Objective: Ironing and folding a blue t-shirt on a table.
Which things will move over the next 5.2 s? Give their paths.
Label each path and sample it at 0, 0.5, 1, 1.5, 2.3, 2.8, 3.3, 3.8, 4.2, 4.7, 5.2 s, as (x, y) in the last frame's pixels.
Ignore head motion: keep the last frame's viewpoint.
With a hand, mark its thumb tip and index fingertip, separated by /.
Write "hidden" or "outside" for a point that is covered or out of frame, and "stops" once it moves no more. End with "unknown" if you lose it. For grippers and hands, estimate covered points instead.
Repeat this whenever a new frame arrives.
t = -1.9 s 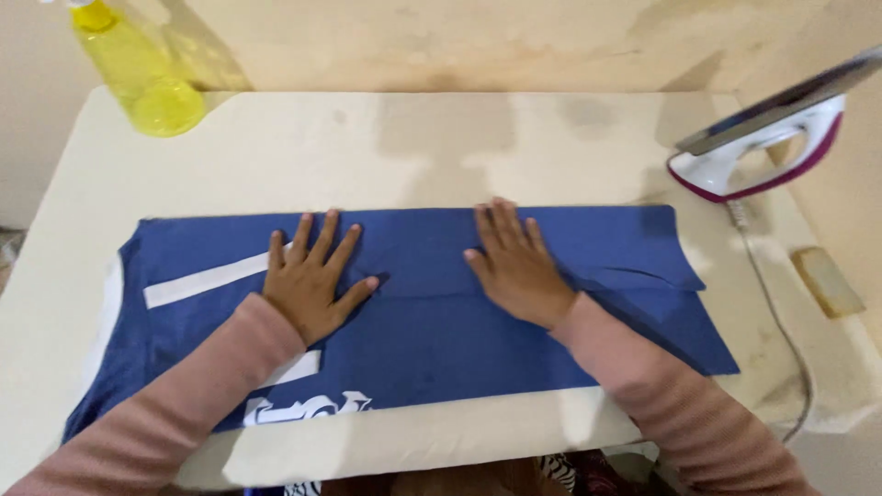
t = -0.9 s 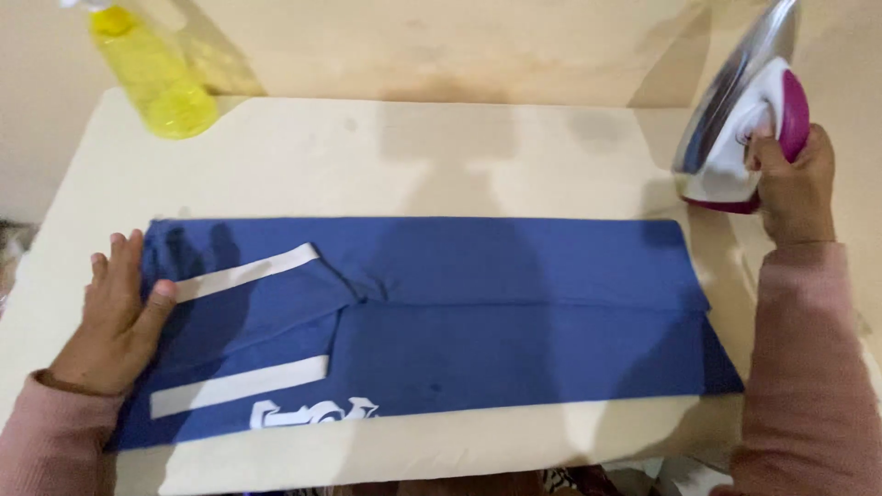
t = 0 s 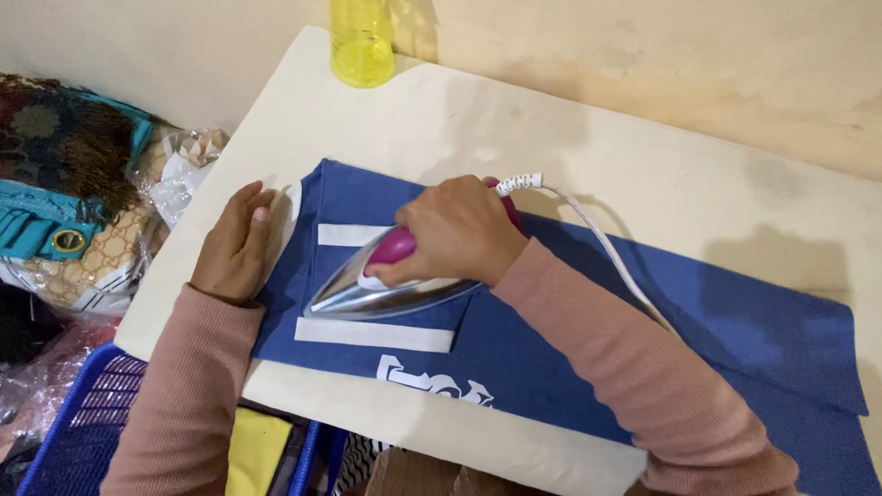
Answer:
white and magenta iron: (407, 265) (416, 278) (414, 210) (463, 191) (578, 266) (598, 282) (736, 297) (838, 361) (835, 370) outside outside
left hand: (262, 208)/(257, 186) (272, 215)/(257, 188) (327, 271)/(319, 215) (329, 268)/(324, 219) (436, 227)/(413, 182) (436, 234)/(408, 188) (436, 232)/(410, 186) (429, 234)/(405, 186) (426, 233)/(399, 187) (423, 229)/(399, 184) (418, 229)/(394, 182)
right hand: (372, 279)/(421, 236) (387, 292)/(429, 244) (364, 184)/(428, 190) (411, 164)/(469, 173) (533, 228)/(594, 243) (549, 252)/(611, 259) (688, 261)/(747, 269) (802, 326)/(844, 336) (793, 344)/(834, 348) outside outside

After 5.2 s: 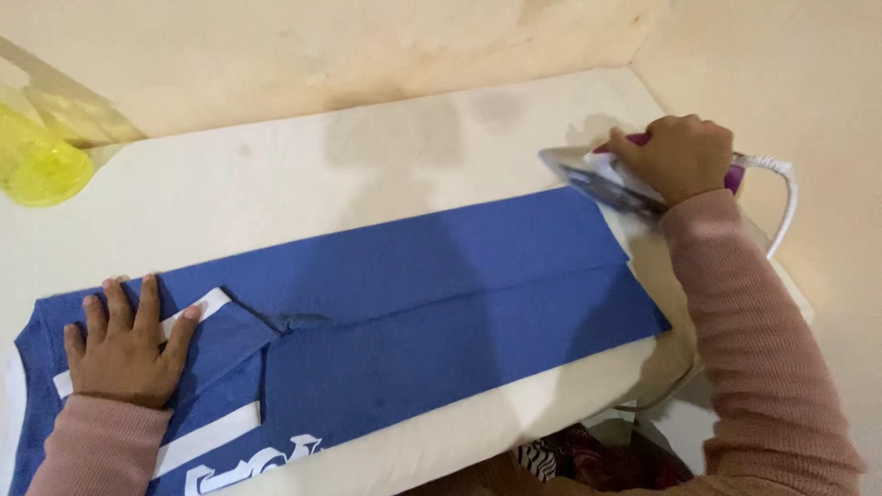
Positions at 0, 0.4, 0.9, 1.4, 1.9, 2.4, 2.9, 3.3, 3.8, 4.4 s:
blue t-shirt with white trim: (345, 338) (345, 338) (345, 338) (345, 338) (347, 329) (360, 320) (369, 315) (436, 305) (443, 298) (304, 340)
white and magenta iron: (637, 176) (652, 76) (659, 94) stops
left hand: (195, 315)/(143, 282) (190, 319)/(139, 284) (185, 318)/(135, 285) (172, 317)/(116, 272) (378, 318)/(369, 256) (412, 339)/(385, 270) (419, 355)/(384, 272) (483, 342)/(448, 258) (478, 368)/(451, 282) (112, 291)/(180, 279)
right hand: (610, 133)/(653, 156) (726, 52)/(679, 86) (691, 137)/(690, 133) (687, 287)/(684, 276) (580, 238)/(621, 246) (599, 235)/(604, 224) (634, 213)/(640, 210) (717, 160)/(716, 165) (690, 90)/(666, 82) (198, 247)/(190, 189)

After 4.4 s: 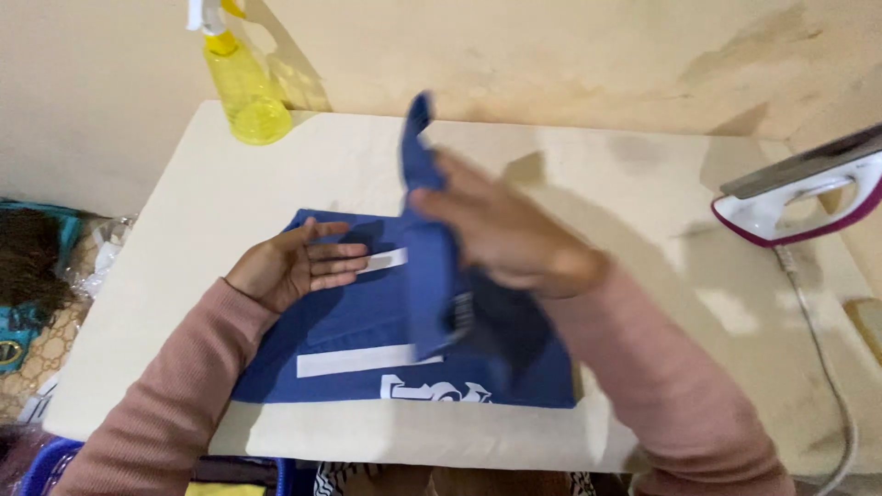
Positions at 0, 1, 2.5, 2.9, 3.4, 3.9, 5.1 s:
blue t-shirt with white trim: (434, 303) (404, 309) (395, 304) (396, 303) (407, 309) (417, 305) (501, 285)
left hand: (313, 215)/(349, 224) (303, 229)/(318, 227) (257, 345)/(293, 259) (265, 366)/(296, 273) (370, 295)/(379, 246) (541, 232)/(517, 223) (573, 207)/(575, 187)
right hand: (418, 195)/(411, 154) (510, 232)/(518, 228) (523, 403)/(501, 379) (518, 409)/(495, 385) (547, 312)/(554, 325) (530, 360)/(549, 385) (647, 307)/(669, 304)

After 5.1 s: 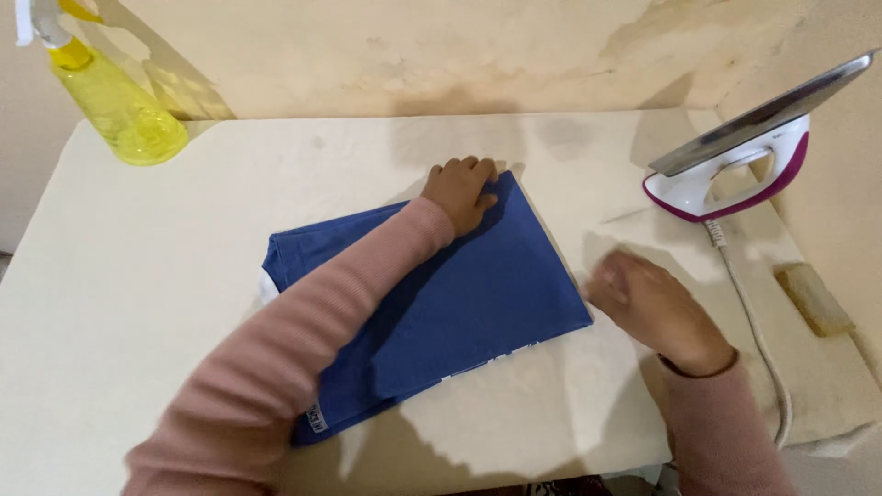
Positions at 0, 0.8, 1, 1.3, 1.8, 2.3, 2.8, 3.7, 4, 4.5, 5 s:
white and magenta iron: (741, 156) (741, 156) (741, 156) (741, 156) (739, 144) (474, 236) (500, 176) (406, 199) (391, 182) (296, 261) (322, 183)
left hand: (492, 200)/(492, 179) (357, 285)/(341, 238) (351, 288)/(325, 234) (343, 285)/(318, 228) (345, 284)/(322, 228) (347, 348)/(313, 236) (341, 354)/(312, 236) (295, 261)/(305, 241) (277, 252)/(306, 243) (235, 214)/(267, 204) (197, 202)/(202, 182)
right hand: (575, 297)/(598, 289) (475, 216)/(474, 182) (491, 204)/(494, 169) (689, 139)/(693, 147) (824, 149)/(762, 146) (482, 195)/(503, 202) (504, 127)/(533, 151) (413, 150)/(446, 168) (409, 142)/(444, 154) (313, 213)/(358, 228) (313, 146)/(356, 165)

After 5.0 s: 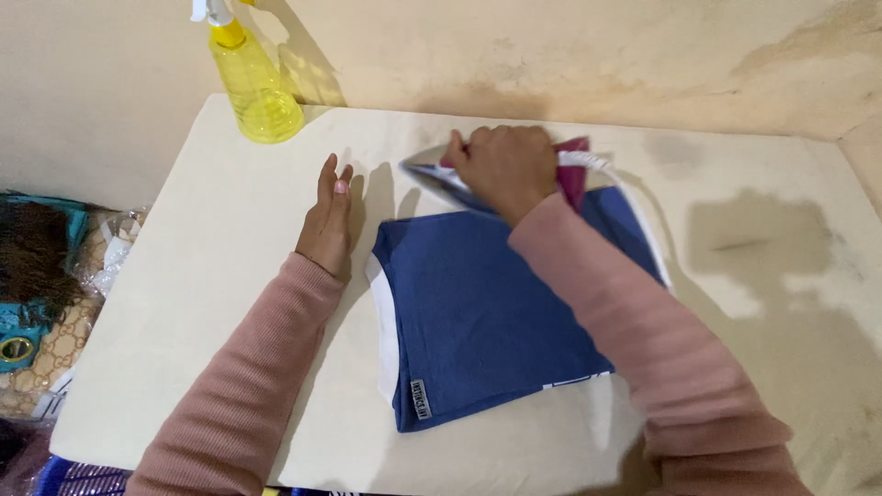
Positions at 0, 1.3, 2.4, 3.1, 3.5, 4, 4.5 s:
white and magenta iron: (489, 179) (599, 266) (761, 259) (800, 227) (800, 255) outside outside
left hand: (340, 179)/(335, 159) (427, 260)/(433, 216) (466, 403)/(489, 263) (472, 385)/(479, 248) (474, 380)/(476, 246) stops
right hand: (453, 139)/(485, 162) (563, 223)/(585, 226) (646, 200)/(662, 234) (714, 167)/(727, 208) (746, 187)/(751, 230) outside outside

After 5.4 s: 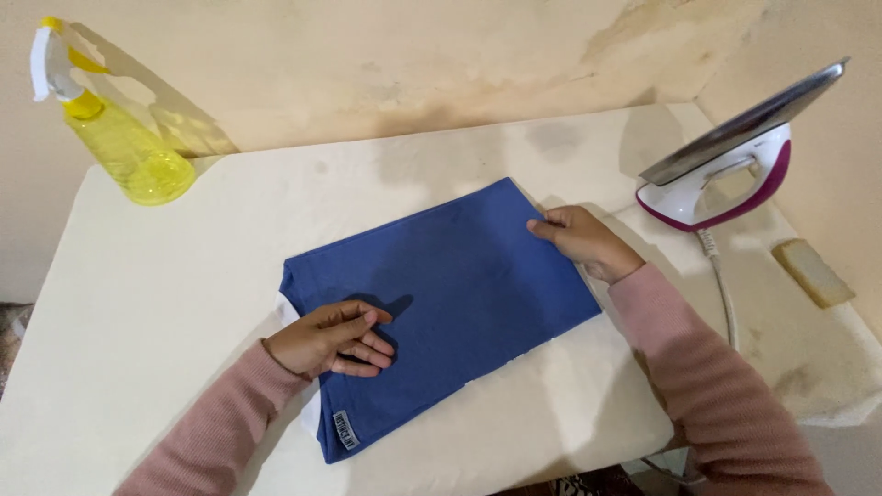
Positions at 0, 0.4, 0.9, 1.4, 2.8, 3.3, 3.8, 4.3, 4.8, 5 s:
blue t-shirt with white trim: (436, 303) (438, 184) (441, 255) (439, 274) (449, 273) stops
white and magenta iron: (728, 163) (728, 163) (728, 163) (728, 163) (531, 207) (474, 230) (548, 210) (374, 251) (352, 254) (332, 318)
left hand: (371, 311)/(387, 322) (341, 203)/(416, 246) (314, 141)/(371, 171) (355, 184)/(349, 178) (373, 333)/(342, 239) (377, 341)/(332, 243) (353, 310)/(301, 231) (314, 256)/(269, 218) (300, 247)/(270, 217) (303, 245)/(269, 219)
right hand: (527, 224)/(525, 233) (480, 55)/(485, 56) (448, 352)/(434, 333) (380, 411)/(377, 402) (576, 170)/(574, 185) (471, 184)/(504, 217) (534, 170)/(571, 180) (376, 225)/(429, 233) (344, 213)/(397, 223) (350, 305)/(407, 295)

